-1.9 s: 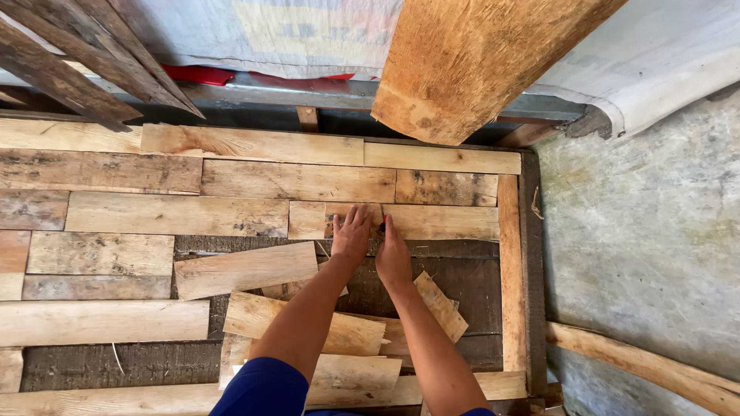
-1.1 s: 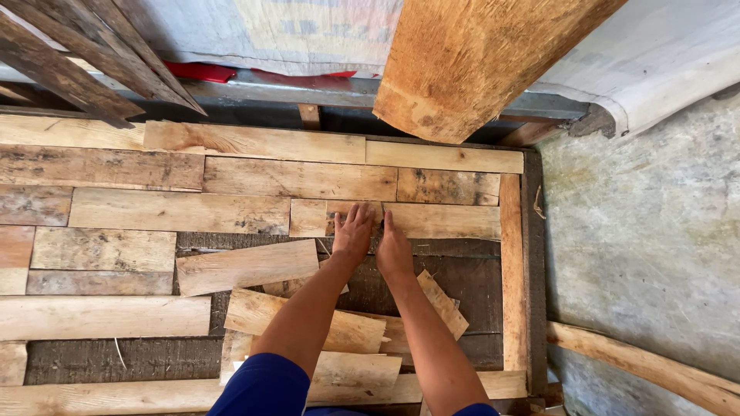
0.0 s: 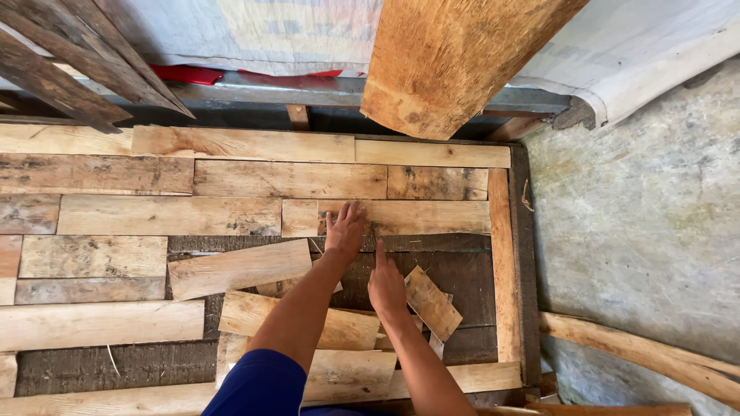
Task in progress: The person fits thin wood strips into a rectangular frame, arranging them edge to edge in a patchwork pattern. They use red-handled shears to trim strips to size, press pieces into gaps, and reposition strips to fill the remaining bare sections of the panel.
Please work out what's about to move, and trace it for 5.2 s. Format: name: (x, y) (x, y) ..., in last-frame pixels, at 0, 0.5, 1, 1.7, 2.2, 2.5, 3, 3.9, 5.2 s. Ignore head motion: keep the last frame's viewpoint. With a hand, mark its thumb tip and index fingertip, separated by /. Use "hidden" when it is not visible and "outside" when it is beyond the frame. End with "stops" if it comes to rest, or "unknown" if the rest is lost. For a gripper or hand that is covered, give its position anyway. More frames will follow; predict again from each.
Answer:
red utility knife: (376, 239) (376, 222) (373, 221) (372, 232) (377, 248) (380, 258) (375, 220) (373, 234) (378, 240)
right hand: (375, 271)/(383, 241) (379, 237)/(384, 211) (376, 234)/(381, 209) (373, 253)/(380, 224) (375, 276)/(382, 246) (381, 270)/(386, 246) (378, 232)/(381, 207) (372, 250)/(381, 223) (379, 258)/(385, 230)

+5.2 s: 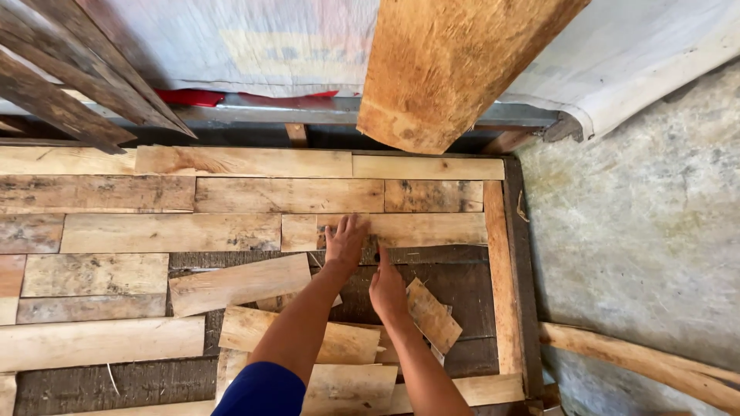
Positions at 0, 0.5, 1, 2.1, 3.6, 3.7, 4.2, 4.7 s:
red utility knife: (377, 255) (372, 235) (371, 238) (379, 271) (389, 217) stops
small rectangular wood piece: hidden hidden hidden hidden (343, 223) (343, 224) (352, 221) (324, 220)
left hand: (354, 246)/(366, 221) (359, 244)/(361, 215) (360, 243)/(360, 215) (357, 243)/(361, 216) (327, 219)/(323, 218) (328, 221)/(322, 223) (336, 221)/(331, 217) (335, 236)/(329, 226)
right hand: (379, 272)/(384, 245) (375, 248)/(379, 223) (373, 247)/(378, 221) (379, 287)/(385, 260) (387, 226)/(385, 219) stops

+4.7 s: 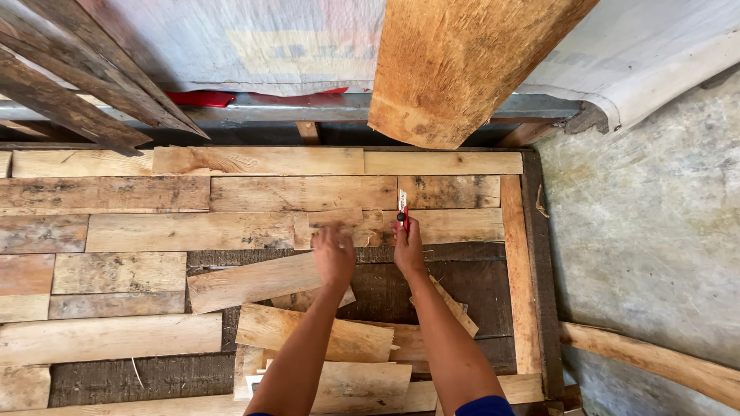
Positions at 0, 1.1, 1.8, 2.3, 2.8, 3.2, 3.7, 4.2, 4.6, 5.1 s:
red utility knife: (402, 216) (387, 249) (385, 250) (385, 259) (389, 267) (386, 250) (385, 251) (386, 270) (388, 256) (385, 254)
left hand: (346, 235)/(340, 224) (373, 261)/(379, 235) stops
right hand: (400, 225)/(398, 221) (389, 263)/(395, 237) (390, 267)/(394, 236) (388, 279)/(394, 247) (388, 285)/(398, 254) (388, 264)/(396, 235) (389, 271)/(393, 238) (386, 290)/(395, 258) (389, 273)/(396, 244) (387, 273)/(394, 243)

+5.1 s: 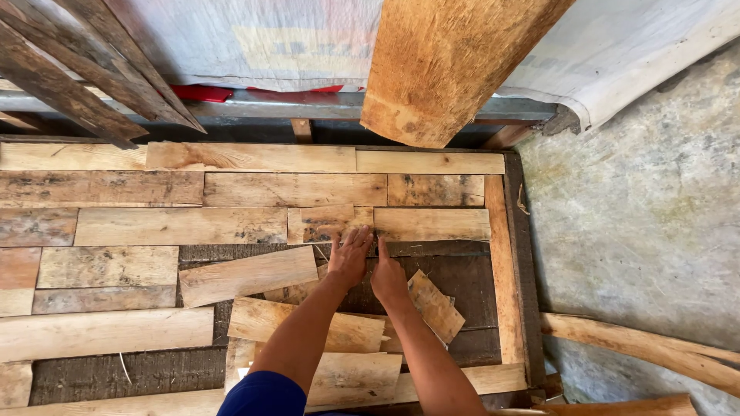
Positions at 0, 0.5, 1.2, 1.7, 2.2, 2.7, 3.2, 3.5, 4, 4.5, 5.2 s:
red utility knife: (376, 248) (375, 253) (389, 255) (392, 247) (385, 232) (372, 219) (362, 225) (350, 216) (329, 182) (314, 145) (345, 232)
small rectangular wood piece: (328, 217) (328, 217) (328, 217) (328, 217) (328, 217) (322, 219) (323, 212) (308, 206) (271, 192) (263, 140) hidden
small dark-stained wood scrap: hidden hidden hidden (357, 237) (361, 235) (355, 223) (346, 228) (327, 212) (290, 177) (281, 133) hidden
left hand: (364, 261)/(371, 234) (365, 261)/(370, 233) (362, 246)/(368, 232) (368, 241)/(369, 223) (366, 236)/(363, 236) (322, 235)/(304, 203) (310, 217)/(308, 214) (306, 227)/(303, 220) (286, 184)/(282, 187) (276, 135)/(279, 147) (307, 234)/(308, 229)
right hand: (378, 266)/(385, 237) (376, 273)/(383, 244) (388, 267)/(399, 244) (390, 257)/(398, 239) (373, 239)/(375, 240) (359, 228)/(363, 232) (351, 234)/(350, 235) (332, 225)/(339, 223) (316, 185)/(315, 190) (302, 141)/(297, 145) (335, 236)/(335, 247)

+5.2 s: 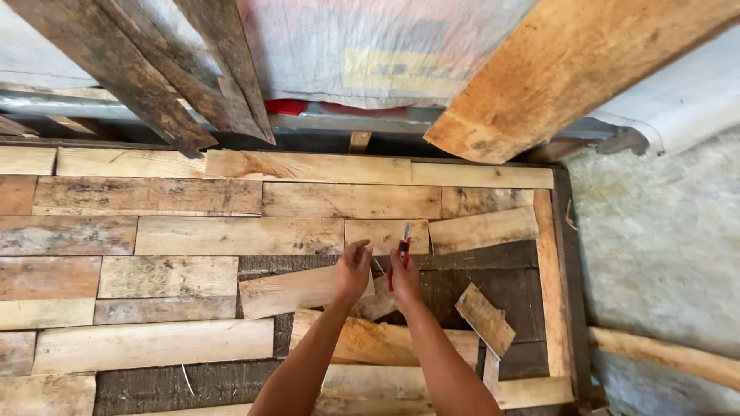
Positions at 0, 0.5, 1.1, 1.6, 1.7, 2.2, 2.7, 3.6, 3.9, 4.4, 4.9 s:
red utility knife: (404, 247) (434, 283) (466, 262) (462, 235) (458, 234) (451, 229) (453, 233) (453, 233) (454, 233) (453, 234) (459, 252)
left hand: (369, 249)/(367, 243) (403, 289)/(400, 280) (439, 274)/(434, 260) (433, 258)/(427, 237) (431, 255)/(427, 235) (431, 257)/(424, 235) (431, 259)/(422, 234) (433, 258)/(422, 233) (433, 259)/(423, 233) (431, 258)/(421, 232) (434, 273)/(426, 251)
right hand: (394, 251)/(394, 262) (422, 290)/(426, 293) (460, 276)/(471, 269) (467, 255)/(474, 233) (465, 256)/(471, 230) (458, 252)/(464, 222) (456, 255)/(465, 227) (454, 251)/(463, 230) (454, 251)/(463, 231) (453, 252)/(463, 233) (457, 265)/(468, 243)

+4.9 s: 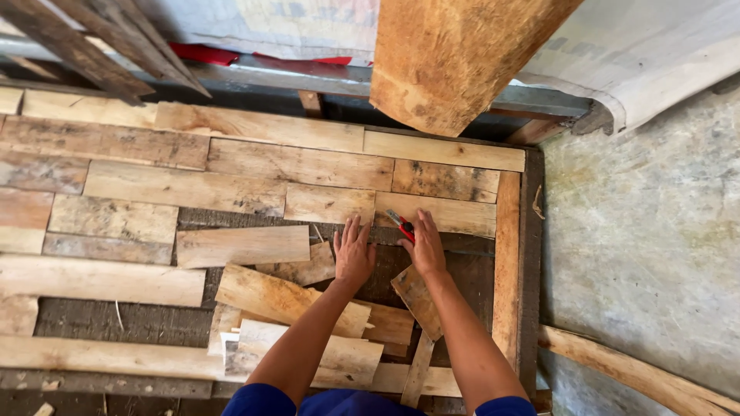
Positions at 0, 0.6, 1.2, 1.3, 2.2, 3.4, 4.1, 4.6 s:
red utility knife: (405, 228) (366, 261) (321, 260) (320, 264) (342, 246) (321, 230) (306, 229) (323, 241)
pale wide wood strip: (243, 246) (243, 246) (243, 246) (243, 246) (244, 250) (225, 228) (213, 190) (247, 222)
left hand: (372, 246)/(367, 222) (333, 273)/(332, 260) (271, 295)/(268, 275) (273, 297)/(270, 278) (246, 259)/(246, 235) (222, 214)/(226, 215) (196, 200)/(197, 200) (230, 235)/(229, 235)
right hand: (401, 241)/(415, 219) (360, 262)/(366, 259) (317, 270)/(321, 257) (315, 272)/(320, 260) (332, 248)/(341, 250) (321, 239)/(319, 233) (295, 229)/(294, 229) (304, 243)/(311, 236)

